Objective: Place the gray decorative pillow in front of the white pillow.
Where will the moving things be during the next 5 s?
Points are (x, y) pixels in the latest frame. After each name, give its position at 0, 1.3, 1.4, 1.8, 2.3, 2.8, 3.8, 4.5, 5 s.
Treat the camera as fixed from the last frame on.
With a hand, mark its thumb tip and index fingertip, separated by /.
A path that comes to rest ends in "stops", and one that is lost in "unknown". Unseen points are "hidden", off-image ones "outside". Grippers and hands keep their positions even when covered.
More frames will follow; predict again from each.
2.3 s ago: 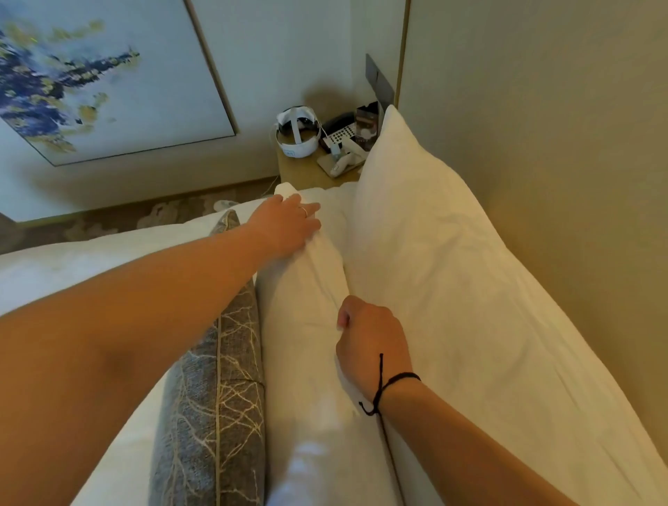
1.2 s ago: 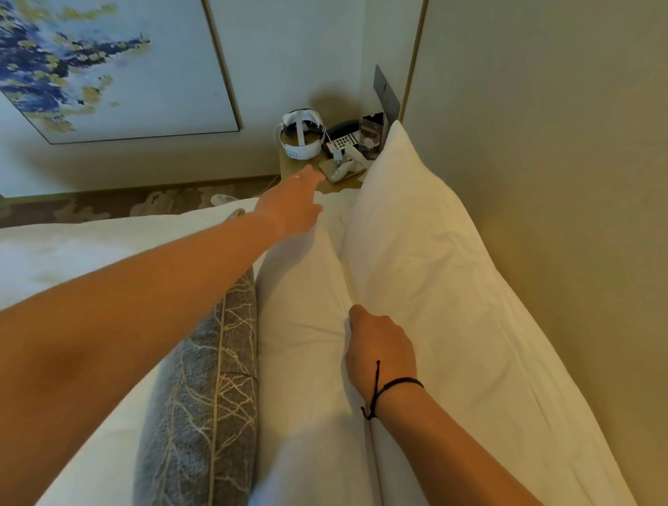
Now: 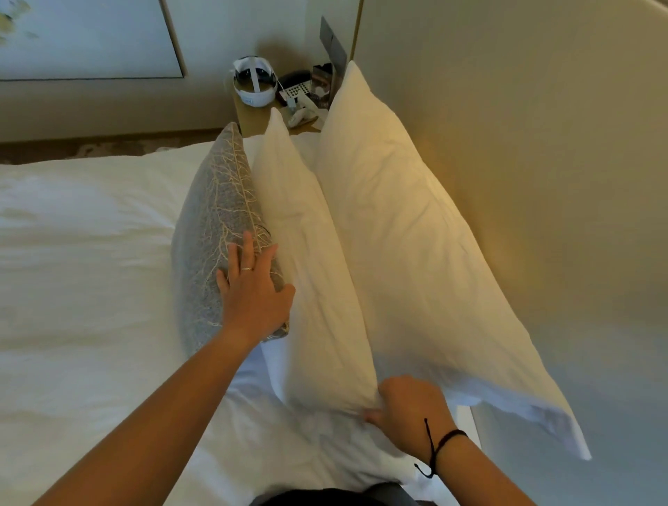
gray branch-patterned cushion: (219, 235) (211, 282) (215, 284) (264, 257) (257, 259) (246, 255) (267, 292) (289, 309) (303, 324)
small white pillow: (313, 276) (289, 248) (289, 248) (289, 248) (289, 248) (333, 278) (354, 321) (375, 329) (375, 329)
large white pillow: (423, 266) (423, 266) (423, 266) (423, 266) (423, 266) (423, 266) (423, 266) (415, 255) (437, 272)
left hand: (285, 284)/(272, 245) (175, 268)/(159, 264) (191, 279)/(177, 275) (252, 258)/(247, 255) (246, 259)/(231, 259) (326, 284)/(256, 248) (335, 321)/(277, 275) (346, 337)/(303, 295) (353, 369)/(305, 321)
right hand: (354, 411)/(388, 411) (239, 295)/(223, 267) (254, 309)/(237, 282) (309, 298)/(291, 275) (298, 302)/(284, 279) (362, 383)/(384, 329) (430, 428)/(465, 452) (566, 416)/(582, 430) (596, 427)/(615, 465)

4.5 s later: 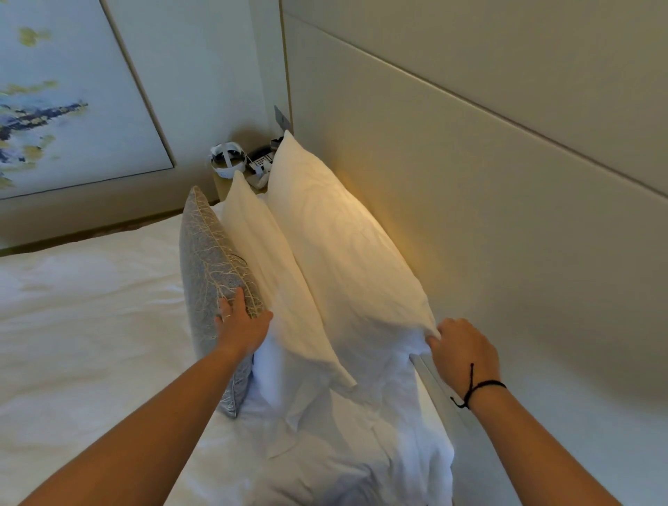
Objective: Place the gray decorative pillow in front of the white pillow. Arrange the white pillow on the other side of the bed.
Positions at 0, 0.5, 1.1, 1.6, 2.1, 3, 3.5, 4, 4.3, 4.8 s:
gray branch-patterned cushion: (216, 287) (221, 290) (247, 327) hidden hidden hidden hidden hidden hidden hidden
left hand: (270, 311)/(238, 287) (274, 331)/(236, 302) (431, 412)/(434, 416) outside outside unknown
right hand: (427, 334)/(441, 342) (450, 338)/(464, 362) outside outside unknown

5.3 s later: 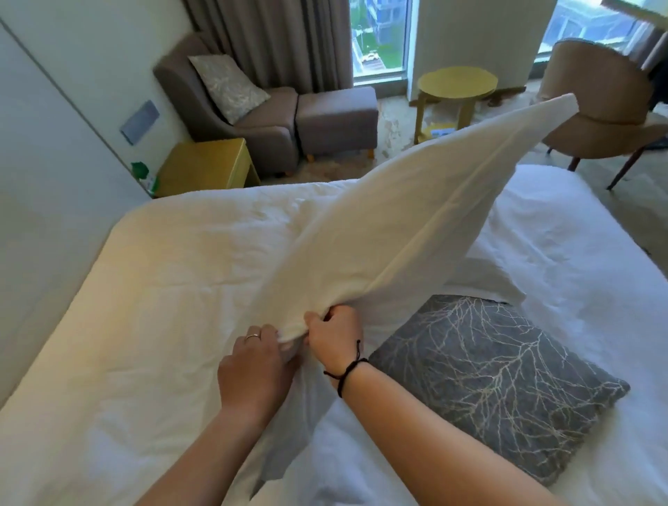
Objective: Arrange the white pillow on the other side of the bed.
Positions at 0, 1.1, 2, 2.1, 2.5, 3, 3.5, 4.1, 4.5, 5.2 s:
large white pillow: (360, 271) (360, 261) (206, 341) (209, 350) (196, 363) (192, 363) (178, 370) (124, 403) (139, 396) (133, 400)
left hand: (303, 351)/(275, 340) (225, 330)/(222, 331) (83, 364)/(58, 357) (130, 431)/(84, 414) (124, 455)/(72, 468) (101, 505)/outside outside outside outside outside
right hand: (307, 315)/(313, 336) (270, 297)/(281, 295) (119, 295)/(112, 286) (137, 309)/(129, 304) (91, 360)/(82, 335) (104, 422)/(64, 447) (28, 428)/outside outside (4, 350)/outside outside/(23, 323)

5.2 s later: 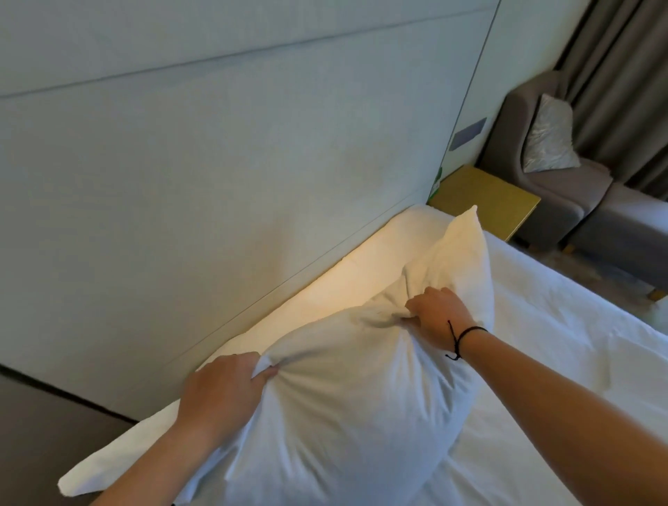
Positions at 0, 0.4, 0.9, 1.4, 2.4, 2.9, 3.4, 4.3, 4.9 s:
large white pillow: (350, 391) (352, 317) (375, 253) (361, 258) (340, 243) stops
small white pillow: (639, 376) (639, 376) (639, 376) (639, 376) (639, 376) (639, 376) (639, 376) outside outside
left hand: (273, 359)/(247, 384) (283, 225)/(260, 243) (300, 265)/(280, 253) (261, 233)/(246, 243) (442, 425)/(438, 425) outside (646, 475)/(612, 421) outside (541, 501)/outside
right hand: (397, 313)/(417, 323) (401, 184)/(421, 196) (316, 269)/(353, 253) (330, 305)/(354, 282) outside/(545, 499) outside outside outside outside

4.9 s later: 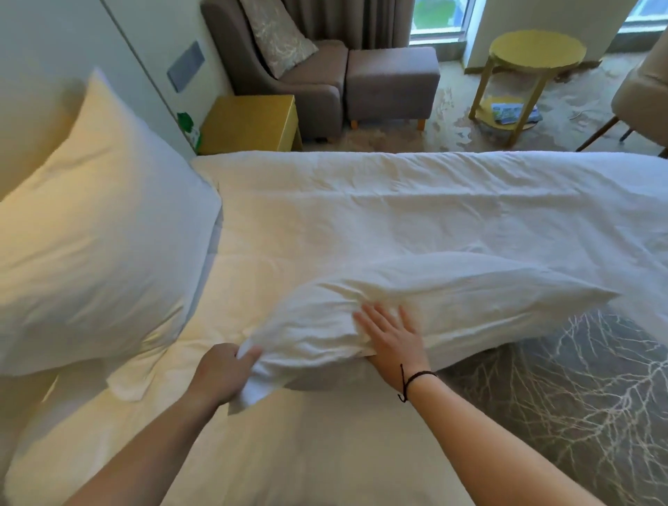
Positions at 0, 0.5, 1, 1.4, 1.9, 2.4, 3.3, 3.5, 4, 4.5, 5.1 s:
small white pillow: (417, 313) (426, 312) (426, 315) (424, 313) (412, 314) (316, 279) (277, 322) (271, 314) (276, 307) (271, 314) (281, 296)
left hand: (259, 345)/(237, 370) (306, 356)/(315, 315) (278, 366)/(294, 350) (275, 361)/(291, 338) (223, 290)/(217, 256) (218, 223)/(172, 204) (203, 396)/(201, 405) (237, 397)/(197, 394) (224, 412)/(213, 422) (174, 425)/(163, 453) (132, 375)/(116, 411)
right hand: (359, 346)/(356, 307) (358, 353)/(359, 308) (413, 342)/(394, 310) (417, 329)/(403, 330) (368, 290)/(369, 287) (246, 212)/(252, 204) (245, 332)/(221, 325) (254, 329)/(216, 324) (252, 333)/(223, 321) (217, 272)/(183, 282) (208, 236)/(213, 240)

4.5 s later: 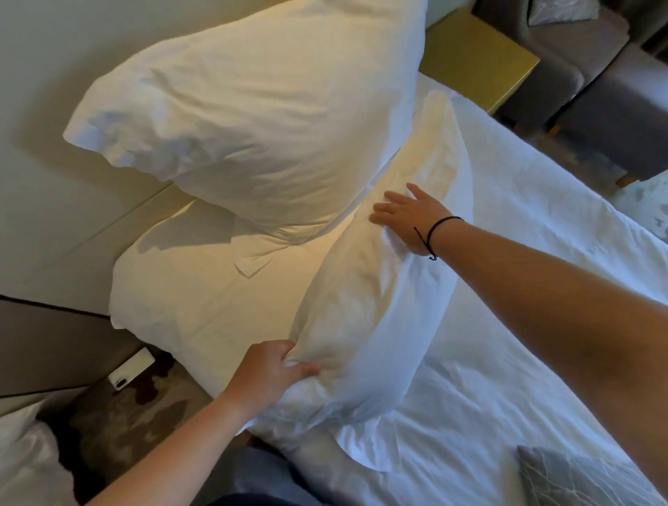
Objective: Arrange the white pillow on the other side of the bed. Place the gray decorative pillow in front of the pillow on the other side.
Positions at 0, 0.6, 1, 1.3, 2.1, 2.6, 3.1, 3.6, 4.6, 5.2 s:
small white pillow: (381, 276) (407, 269) (395, 179) (406, 181) (380, 189) stops
gray branch-patterned cushion: (584, 480) (584, 480) (584, 480) (584, 480) (584, 480) outside outside outside outside (515, 261)
left hand: (319, 364)/(289, 375) (333, 308)/(297, 328) (329, 178)/(307, 196) (334, 222)/(312, 220) (452, 376)/(461, 346) (496, 479)/(492, 479) outside outside (448, 408)/(442, 331) (441, 292)/(456, 296)
right hand: (415, 232)/(374, 215) (445, 195)/(444, 202) (426, 113)/(429, 99) (352, 199)/(380, 178) (464, 436)/(480, 413) outside outside outside (511, 314)/(518, 321) (522, 240)/(529, 249)

